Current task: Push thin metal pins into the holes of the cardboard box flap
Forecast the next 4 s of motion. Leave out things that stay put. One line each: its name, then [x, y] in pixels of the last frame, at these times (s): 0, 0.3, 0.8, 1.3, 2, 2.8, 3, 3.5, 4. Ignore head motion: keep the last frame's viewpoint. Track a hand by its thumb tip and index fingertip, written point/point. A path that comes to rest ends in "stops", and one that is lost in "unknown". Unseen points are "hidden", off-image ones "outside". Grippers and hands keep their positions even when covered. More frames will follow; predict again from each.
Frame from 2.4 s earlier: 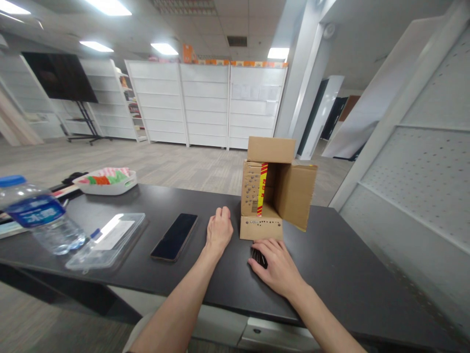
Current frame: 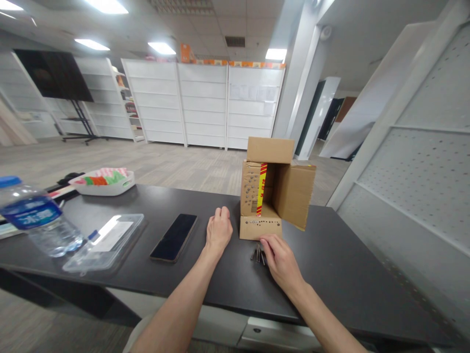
thin metal pin: hidden [262, 232] [260, 222] [253, 223] [258, 221] [261, 220] stops
left hand: [225, 218]/[229, 217] [225, 218]/[229, 217] [224, 218]/[228, 217] [224, 217]/[228, 218] [222, 212]/[219, 215] stops
right hand: [264, 242]/[257, 242] [268, 234]/[262, 235] [268, 217]/[262, 221] [254, 227]/[254, 225] [263, 223]/[259, 222] [263, 222]/[263, 219] stops

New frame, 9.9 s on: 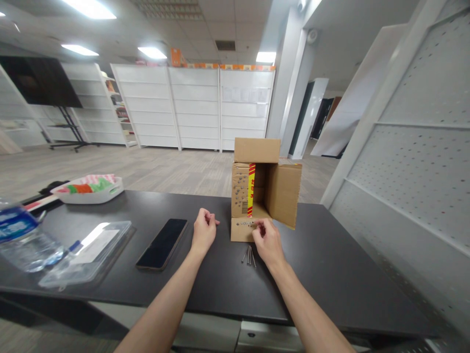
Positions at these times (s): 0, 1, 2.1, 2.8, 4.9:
left hand: [214, 214]/[209, 219] [215, 215]/[210, 219] [216, 214]/[211, 216] [213, 212]/[207, 213] [217, 215]/[198, 203]
right hand: [258, 230]/[254, 226] [257, 229]/[254, 226] [257, 228]/[254, 227] [257, 228]/[254, 227] [250, 253]/[248, 250]

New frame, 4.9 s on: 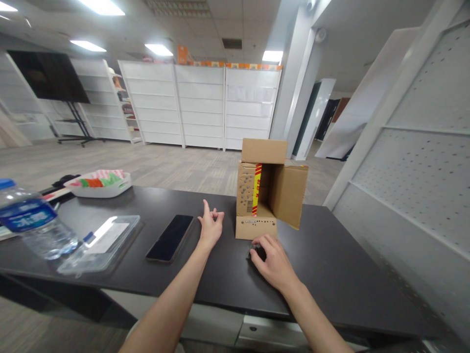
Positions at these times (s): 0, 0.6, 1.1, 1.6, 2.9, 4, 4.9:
left hand: [223, 213]/[204, 201] [223, 222]/[211, 200] stops

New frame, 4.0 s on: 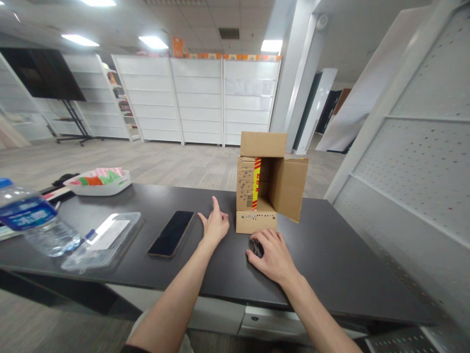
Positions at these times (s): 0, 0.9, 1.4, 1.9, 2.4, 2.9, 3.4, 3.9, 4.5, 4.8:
thin metal pin: hidden hidden hidden hidden hidden [260, 230] [262, 215] [260, 214] [258, 215] [256, 213]
right hand: [251, 251]/[251, 243] [251, 250]/[251, 241] [252, 248]/[251, 241] [252, 245]/[252, 240] [255, 238]/[254, 240] [263, 231]/[260, 232] [266, 214]/[263, 216] [265, 212]/[263, 213] [262, 214]/[259, 214] [259, 215]/[256, 215]

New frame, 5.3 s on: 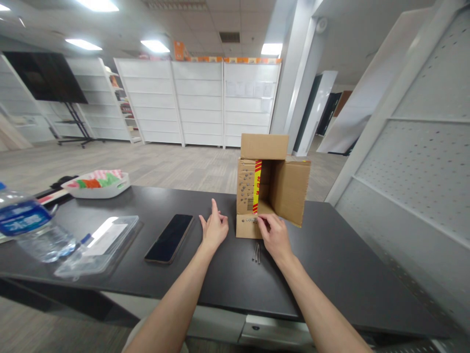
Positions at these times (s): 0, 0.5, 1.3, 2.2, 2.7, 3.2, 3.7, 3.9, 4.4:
right hand: [259, 219]/[257, 219] [259, 219]/[257, 219] [259, 220]/[256, 221] [260, 226]/[257, 227] [258, 253]/[257, 247] [255, 260]/[255, 248] stops

